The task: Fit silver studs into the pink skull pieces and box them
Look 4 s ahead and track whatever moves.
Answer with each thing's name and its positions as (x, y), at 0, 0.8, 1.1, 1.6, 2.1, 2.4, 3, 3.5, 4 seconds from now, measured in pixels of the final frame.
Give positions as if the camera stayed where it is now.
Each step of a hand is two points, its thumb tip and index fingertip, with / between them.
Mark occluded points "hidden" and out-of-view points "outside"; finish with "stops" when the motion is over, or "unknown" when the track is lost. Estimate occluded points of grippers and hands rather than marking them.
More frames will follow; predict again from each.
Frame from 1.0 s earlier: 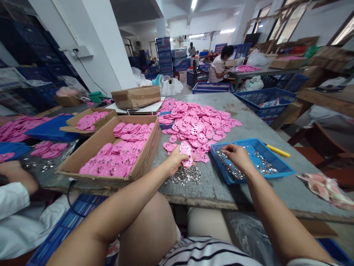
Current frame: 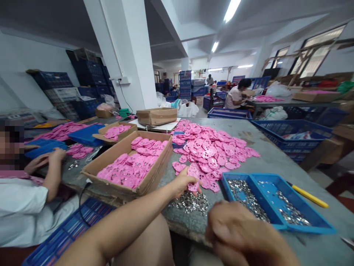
pink skull piece: (193, 178) (208, 199) (218, 196) (211, 188) (196, 175) (188, 176) (187, 176) (186, 178) (184, 180)
silver stud: hidden (235, 200) (232, 208) (221, 199) (203, 184) (198, 177) (190, 182) hidden hidden
left hand: (199, 181)/(197, 172) (221, 210)/(216, 198) (238, 220)/(225, 199) (225, 205)/(215, 188) (207, 188)/(200, 177) (195, 172)/(193, 172) (182, 161)/(198, 164) (180, 164)/(196, 164) (179, 163)/(195, 168)
right hand: (218, 236)/(210, 236) (236, 206)/(232, 197) (234, 209)/(231, 198) (223, 200)/(221, 193) (203, 185)/(205, 189) (197, 179)/(202, 183) (191, 181)/(194, 187) (188, 182)/(192, 188) (181, 180)/(190, 189)

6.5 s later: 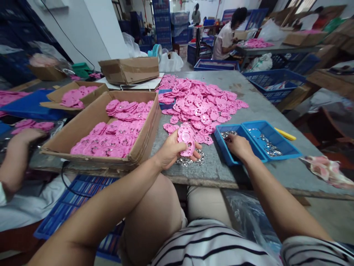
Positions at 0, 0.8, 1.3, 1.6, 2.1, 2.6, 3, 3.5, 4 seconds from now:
pink skull piece: (186, 140) (186, 139) (184, 140) (185, 141) (183, 140) (176, 137) (177, 132) (176, 129) (176, 128)
silver stud: hidden hidden hidden hidden (193, 140) (185, 139) (187, 139) (188, 130) hidden
left hand: (193, 148)/(191, 136) (194, 148)/(190, 136) (189, 149)/(189, 136) (189, 149)/(189, 138) (194, 147)/(188, 136) (192, 145)/(183, 136) (194, 140)/(181, 131) (171, 118)/(183, 117) (171, 123)/(178, 111)
right hand: (226, 141)/(223, 141) (230, 138)/(226, 138) (231, 138)/(225, 136) (235, 137)/(229, 137) (198, 142)/(192, 143) (190, 142)/(184, 140) (184, 138)/(191, 141) (186, 131)/(190, 138) (182, 130)/(186, 137)

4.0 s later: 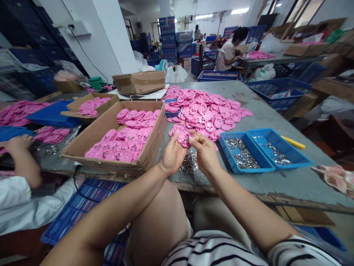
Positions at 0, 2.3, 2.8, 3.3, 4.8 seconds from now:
pink skull piece: (181, 135) (189, 144) (188, 144) (186, 144) (183, 139)
left hand: (177, 130)/(184, 120) (197, 151)/(192, 140) (196, 151)/(192, 140) (193, 151)/(191, 141) (200, 146)/(187, 137)
right hand: (187, 136)/(191, 144) (258, 152)/(255, 154) unknown

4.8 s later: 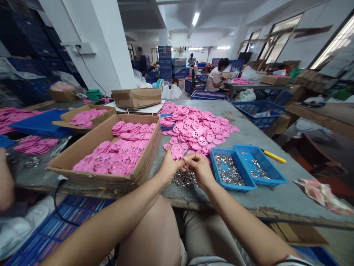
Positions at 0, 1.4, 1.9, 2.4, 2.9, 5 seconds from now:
pink skull piece: (177, 152) (181, 158) (183, 160) (183, 162) (185, 162) hidden
left hand: (193, 159)/(181, 150) (182, 154)/(187, 149) (186, 155)/(190, 149) (187, 155)/(192, 152) (188, 167)/(190, 154) (145, 122)/(141, 121)
right hand: (183, 157)/(188, 162) (186, 154)/(191, 162) (183, 158)/(190, 165) (183, 161)/(189, 167) (184, 161)/(190, 167) (191, 152)/(190, 155)

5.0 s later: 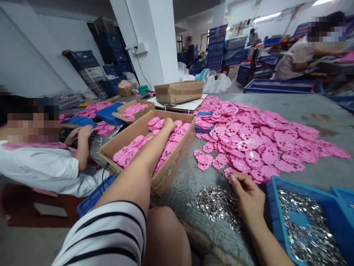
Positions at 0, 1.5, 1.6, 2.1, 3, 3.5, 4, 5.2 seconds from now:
pink skull piece: (231, 175) (224, 178) (224, 180) (217, 178) (208, 173) (209, 175) (208, 175) (206, 172)
left hand: (178, 121)/(175, 120) (218, 184)/(221, 171) (220, 191)/(219, 175) (231, 181)/(223, 175) (218, 178)/(215, 176) (219, 181)/(216, 179) (218, 183)/(215, 180) (218, 181)/(212, 173)
right hand: (230, 176)/(229, 178) (227, 178)/(229, 183) (231, 179)/(227, 180) (223, 191)/(218, 191) (218, 186)/(219, 190) (225, 190)/(224, 190) (223, 192)/(220, 192) (221, 176)/(227, 182)

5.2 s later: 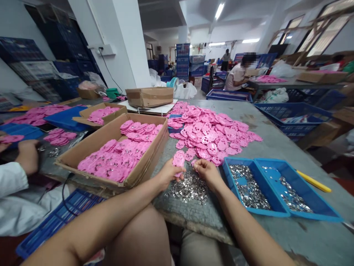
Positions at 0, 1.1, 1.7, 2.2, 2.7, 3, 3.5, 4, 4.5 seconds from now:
pink skull piece: (179, 163) (184, 159) (188, 164) (187, 164) (189, 166) (189, 166) (187, 162) (182, 161) (181, 161)
left hand: (188, 168)/(183, 163) (187, 157)/(189, 157) (197, 176)/(192, 159) (197, 173)/(192, 159) (199, 173)/(194, 161) (199, 173)/(194, 162) (196, 172)/(190, 155) (186, 166)/(185, 152) (185, 167)/(182, 151)
right hand: (190, 163)/(195, 168) (195, 163)/(197, 168) (193, 164)/(196, 172) (192, 165)/(194, 170) (193, 165)/(195, 170) (192, 165)/(195, 171) (195, 163)/(196, 166) (197, 160)/(198, 164) (192, 168)/(192, 169)

